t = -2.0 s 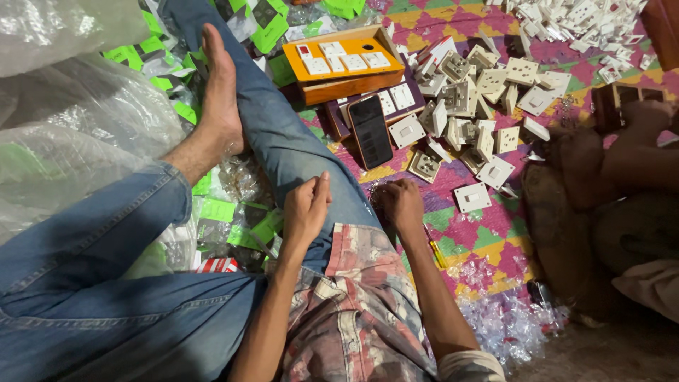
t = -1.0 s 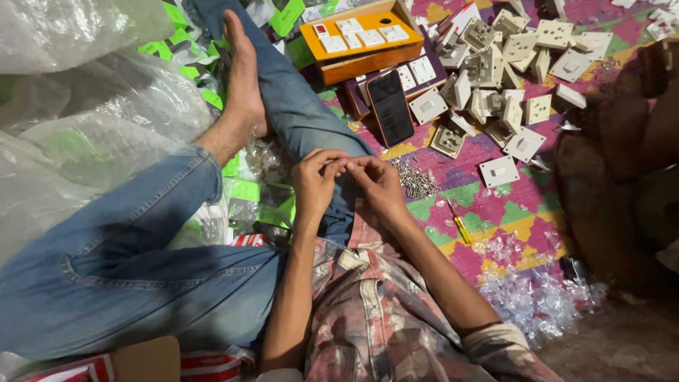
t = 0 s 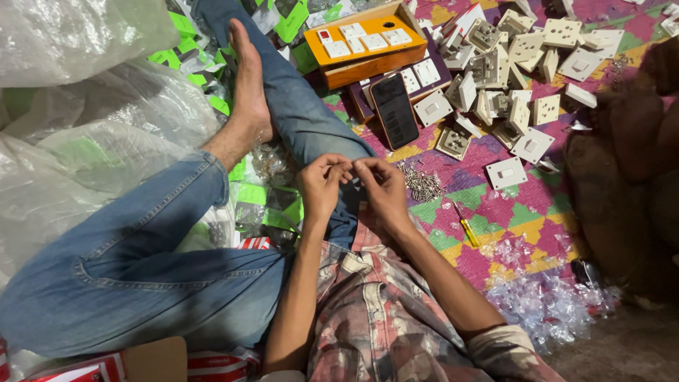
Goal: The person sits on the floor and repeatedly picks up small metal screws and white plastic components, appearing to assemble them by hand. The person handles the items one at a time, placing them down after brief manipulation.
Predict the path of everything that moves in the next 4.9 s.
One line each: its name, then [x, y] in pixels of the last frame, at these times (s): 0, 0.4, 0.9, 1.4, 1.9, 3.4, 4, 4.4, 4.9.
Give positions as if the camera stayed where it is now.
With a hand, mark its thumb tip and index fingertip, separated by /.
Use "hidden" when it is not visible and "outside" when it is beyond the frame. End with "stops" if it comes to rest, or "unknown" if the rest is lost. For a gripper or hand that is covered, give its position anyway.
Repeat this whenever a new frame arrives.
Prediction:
left hand: [348, 162]/[347, 161] [349, 163]/[348, 163] [347, 160]/[347, 161] [348, 161]/[348, 162] [348, 161]/[347, 161] [344, 157]/[346, 171] [348, 159]/[349, 174] [346, 164]/[347, 190] [334, 155]/[344, 175]
right hand: [357, 166]/[353, 166] [357, 166]/[355, 165] [360, 165]/[361, 163] [363, 163]/[360, 158] [357, 167]/[356, 164] [352, 177]/[355, 170] [354, 177]/[359, 171] [356, 183]/[361, 174] [416, 181]/[423, 178]

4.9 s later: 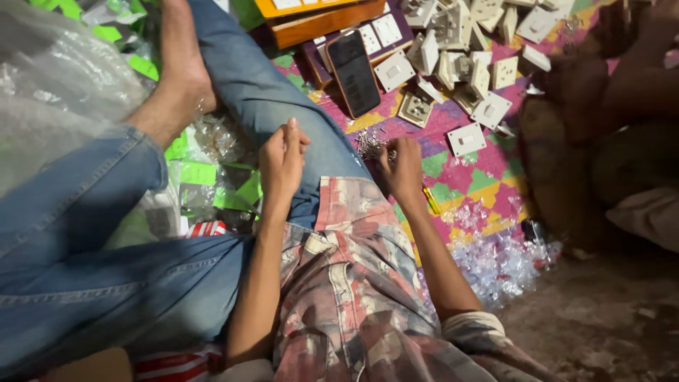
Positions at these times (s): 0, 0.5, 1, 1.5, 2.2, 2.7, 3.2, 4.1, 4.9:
small metal screw: hidden hidden hidden [321, 123] [314, 133] [318, 143] [321, 143] [311, 158] [314, 152]
left hand: [294, 122]/[306, 143] [294, 121]/[307, 144] [306, 123]/[307, 138] [315, 127]/[311, 120] [303, 133]/[304, 134] outside [211, 48]/outside [197, 62]/outside [203, 65]/[161, 1]
right hand: [382, 148]/[390, 144] [372, 150]/[376, 148] [378, 132]/[382, 130] [326, 129]/[322, 125] [320, 135]/[317, 131] [325, 143]/[320, 139] [328, 143]/[320, 141] [316, 155]/[315, 152] [323, 151]/[319, 146]

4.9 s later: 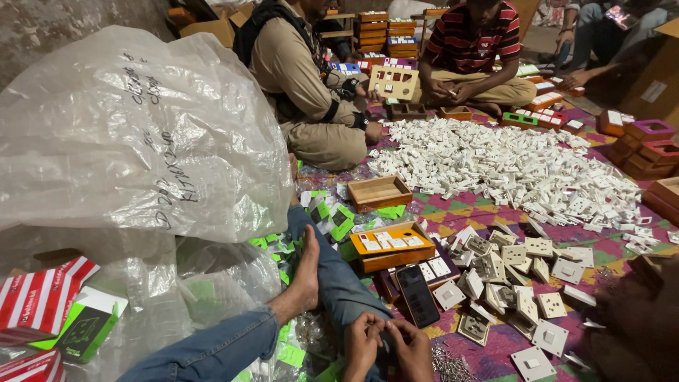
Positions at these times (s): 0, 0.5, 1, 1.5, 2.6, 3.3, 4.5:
left hand: [322, 260]/[311, 232] [311, 234]/[305, 222] [310, 221]/[303, 214] [380, 298]/[384, 312] [373, 299]/[375, 312] [372, 296]/[377, 310] [395, 305]/[393, 300]
right hand: [390, 327]/[387, 324] [384, 324]/[383, 319] [382, 320]/[384, 313] [387, 312]/[393, 297] [447, 333]/[448, 326] [441, 324]/[441, 317] [401, 307]/[400, 307]

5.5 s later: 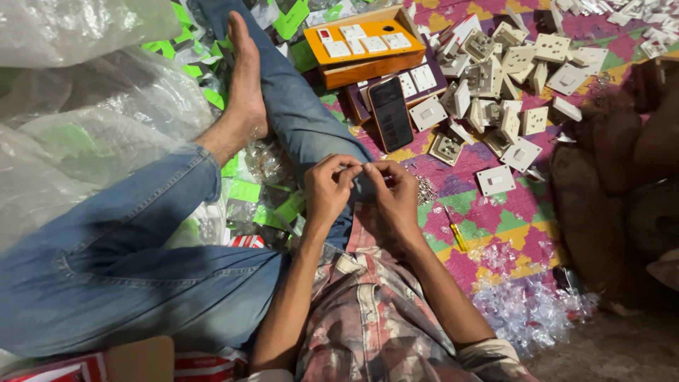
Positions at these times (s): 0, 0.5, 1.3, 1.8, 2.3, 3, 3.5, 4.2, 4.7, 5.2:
left hand: [359, 165]/[356, 162] [358, 164]/[357, 162] [359, 165]/[356, 162] [359, 165]/[357, 163] [360, 165]/[357, 163] [357, 162]/[352, 163] [349, 157]/[348, 178] [342, 155]/[342, 171] [331, 152]/[337, 175] [331, 153]/[338, 175]
right hand: [368, 168]/[367, 168] [370, 167]/[369, 166] [371, 167]/[366, 172] [372, 167]/[370, 168] [372, 168]/[372, 164] [366, 171]/[367, 165] [360, 175]/[363, 169] [405, 173]/[408, 172] [411, 180]/[415, 174] [402, 181]/[405, 178]

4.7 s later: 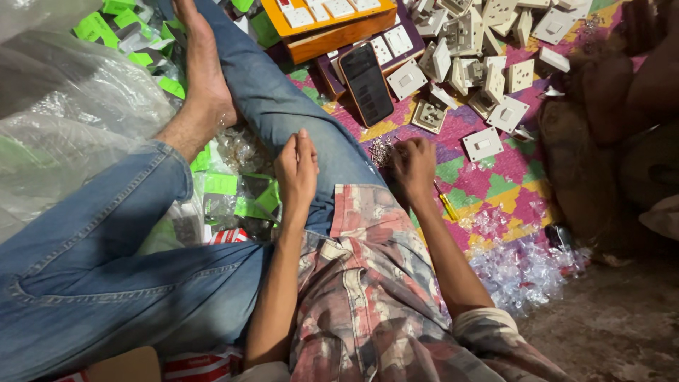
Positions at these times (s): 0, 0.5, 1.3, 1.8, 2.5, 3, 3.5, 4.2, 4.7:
left hand: [303, 131]/[313, 155] [304, 132]/[314, 155] [306, 131]/[315, 155] [317, 136]/[317, 156] [336, 144]/[336, 138] [337, 149]/[335, 148] [334, 150]/[332, 150] stops
right hand: [394, 153]/[398, 146] [386, 154]/[389, 150] [375, 158]/[377, 153] [386, 154]/[393, 146] [344, 149]/[341, 144] [344, 152]/[340, 152] [342, 153]/[339, 152] stops

